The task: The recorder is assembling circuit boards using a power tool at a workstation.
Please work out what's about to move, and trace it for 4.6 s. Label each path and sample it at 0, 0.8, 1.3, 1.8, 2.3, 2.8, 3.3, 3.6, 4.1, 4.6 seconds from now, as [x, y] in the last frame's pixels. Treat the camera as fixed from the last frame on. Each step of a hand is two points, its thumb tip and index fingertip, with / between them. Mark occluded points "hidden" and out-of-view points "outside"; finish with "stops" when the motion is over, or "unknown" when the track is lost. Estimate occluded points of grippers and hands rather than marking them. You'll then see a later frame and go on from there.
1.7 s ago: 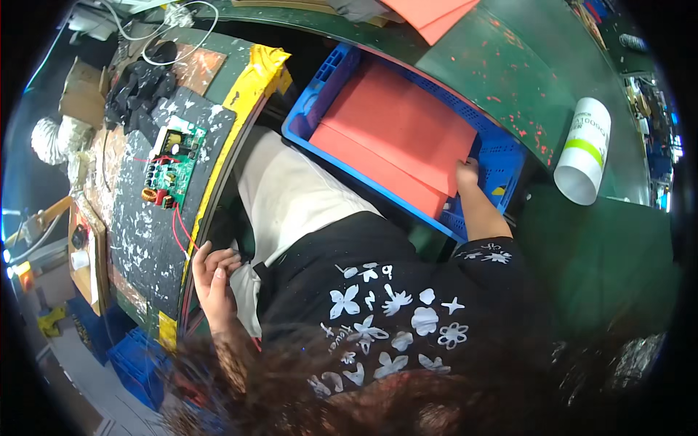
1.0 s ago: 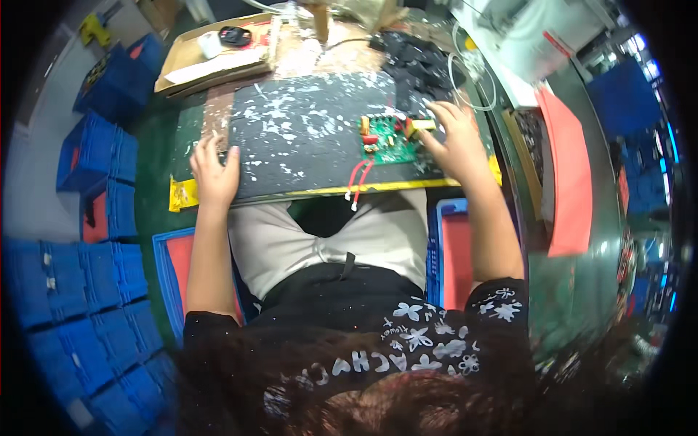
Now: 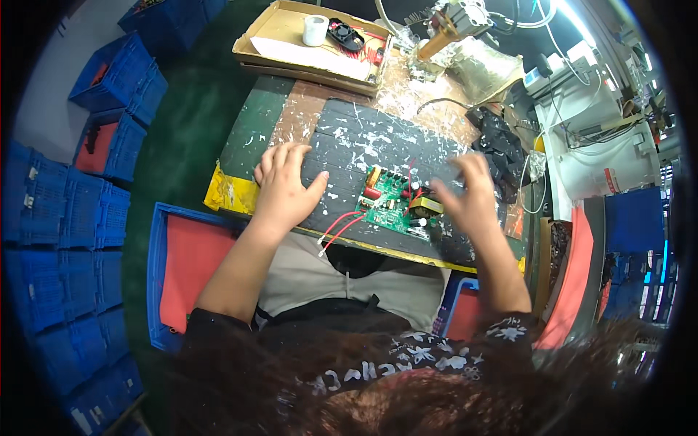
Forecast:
glue dispenser gun with orange nozzle: [453, 24] [481, 128] [481, 140] [484, 145] [488, 163] [496, 176] [494, 192] [496, 194] [495, 194] [463, 163]
left hand: [321, 178]/[308, 150] [317, 173]/[304, 149] [308, 171]/[303, 154] [311, 172]/[307, 161] [312, 171]/[308, 162] [313, 172]/[307, 169] unknown
right hand: [437, 185]/[450, 164] [443, 131]/[443, 93] [435, 152]/[439, 114] [444, 155]/[452, 113] [450, 173]/[459, 121] [456, 187]/[469, 128] [455, 205]/[464, 145] [457, 206]/[466, 147] [457, 209]/[469, 146] [411, 180]/[431, 132]

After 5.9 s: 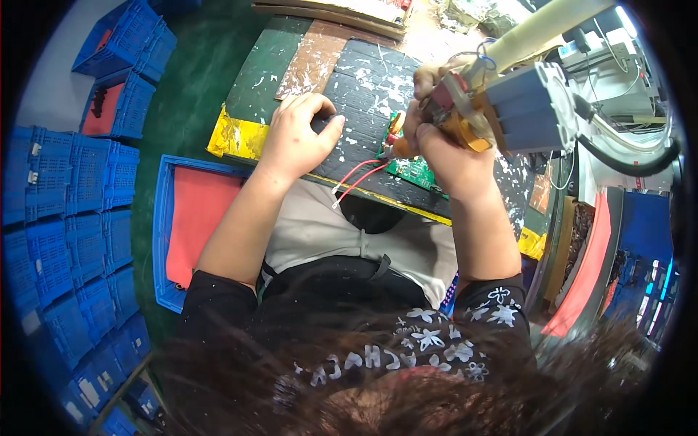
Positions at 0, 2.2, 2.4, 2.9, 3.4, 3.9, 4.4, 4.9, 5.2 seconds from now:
glue dispenser gun with orange nozzle: [480, 107] [520, 123] [528, 137] [525, 143] [533, 140] [524, 116] [524, 100] [523, 91] [553, 120]
left hand: [337, 121]/[330, 115] [362, 128]/[358, 119] [361, 127]/[358, 119] [361, 129]/[357, 123] [358, 128]/[356, 121] [357, 129]/[356, 124] [356, 133]/[354, 129] unknown
right hand: [423, 132]/[426, 69] [451, 142]/[479, 72] [463, 149]/[496, 87] [465, 149]/[494, 98] [476, 144]/[509, 95] [471, 123]/[490, 70] [479, 113]/[484, 64] [478, 107]/[478, 63] [504, 122]/[521, 70]

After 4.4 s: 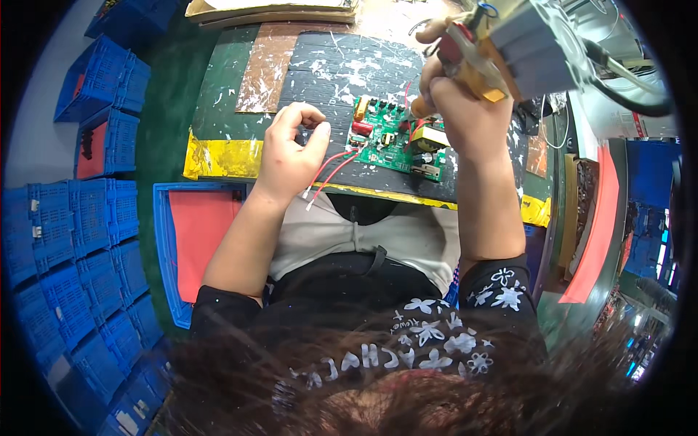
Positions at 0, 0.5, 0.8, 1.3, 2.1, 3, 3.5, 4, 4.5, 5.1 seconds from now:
glue dispenser gun with orange nozzle: [491, 57] [486, 46] [527, 74] [505, 68] [528, 73] [537, 105] [514, 103] [496, 107] [526, 133] [458, 13]
right hand: [442, 82]/[434, 26] [438, 75]/[427, 26] [471, 86]/[476, 22] [456, 89]/[455, 27] [474, 89]/[478, 23] [470, 116]/[486, 45] [453, 123]/[463, 50] [447, 131]/[443, 75] [474, 153]/[497, 91] [422, 61]/[425, 10]

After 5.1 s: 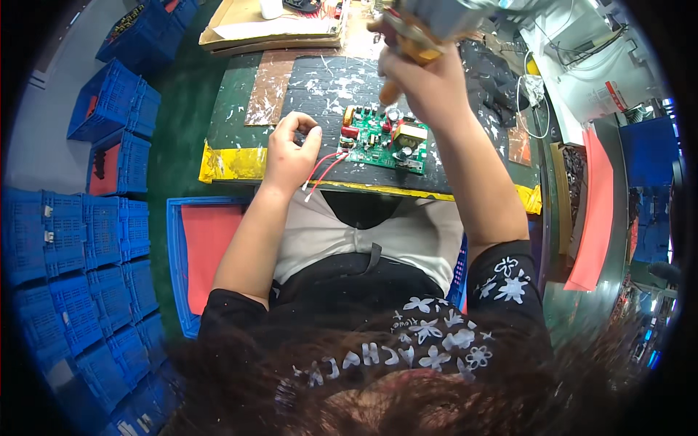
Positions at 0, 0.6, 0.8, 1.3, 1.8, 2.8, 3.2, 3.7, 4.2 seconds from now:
green circuit board with red wires: [384, 141] [386, 146] [457, 181] [471, 247] [451, 236] hidden hidden hidden hidden
left hand: [315, 130]/[313, 129] [306, 126]/[305, 125] [296, 120]/[297, 120] [290, 118]/[289, 118] [290, 118]/[289, 117] [164, 237]/[164, 238] [240, 316]/[215, 316] [228, 302]/[217, 318] [215, 313]/[214, 322]
right hand: [384, 69]/[383, 29] [401, 143]/[416, 136] [474, 189]/[481, 180] [475, 255]/[478, 256] [453, 244]/[456, 245] [490, 241]/[489, 247] [446, 179]/[443, 178] [434, 173]/[435, 175] [429, 176]/[431, 176]

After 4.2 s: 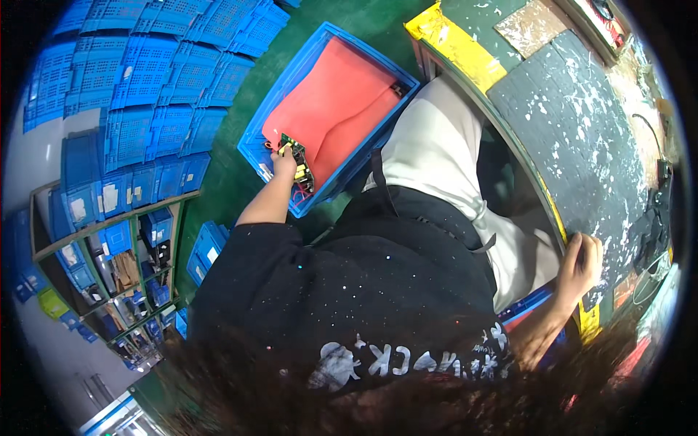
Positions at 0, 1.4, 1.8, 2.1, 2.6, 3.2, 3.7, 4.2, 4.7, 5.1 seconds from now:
green circuit board with red wires: [290, 150] [239, 91] [571, 269] [579, 247] [606, 252] [610, 254] [610, 253] [620, 266] stops
green circuit board with red wires: [304, 178] [206, 213] [506, 310] [533, 280] [614, 191] [621, 218] [594, 187] [596, 178] stops
left hand: [287, 145]/[278, 152] [217, 98]/[228, 76] [520, 243]/[540, 214] [534, 228]/[556, 200] [604, 116]/[596, 121] [606, 188]/[612, 165] [599, 208]/[601, 185] [553, 150]/[571, 120] [538, 142]/[533, 136] [544, 142]/[537, 136]
right hand: [580, 236]/[580, 237] [545, 237]/[547, 224] [525, 257]/[553, 209] [572, 273]/[579, 243] [618, 280]/[625, 269] [614, 272]/[623, 265] [615, 269]/[620, 259] unknown

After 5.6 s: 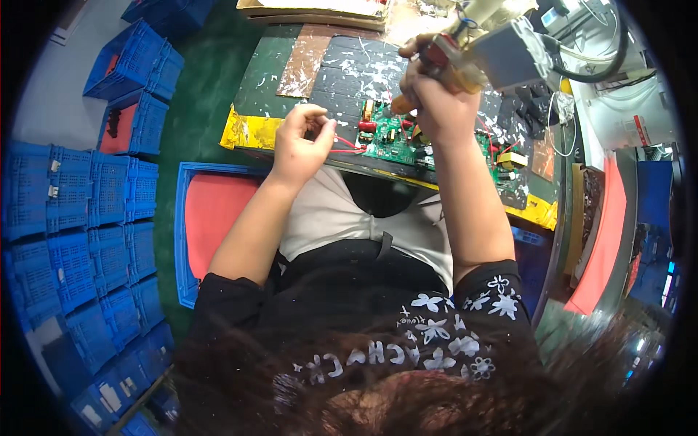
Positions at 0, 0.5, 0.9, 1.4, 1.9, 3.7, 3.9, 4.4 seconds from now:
glue dispenser gun with orange nozzle: [471, 60] [460, 60] [468, 62] [456, 53] [471, 72] [453, 37] [452, 34] [478, 55]
right hand: [414, 80]/[414, 40] [413, 81]/[409, 39] [422, 76]/[419, 35] [416, 73]/[410, 34] [419, 92]/[419, 45] [411, 68]/[406, 34] [411, 71]/[405, 33] [434, 81]/[435, 39]

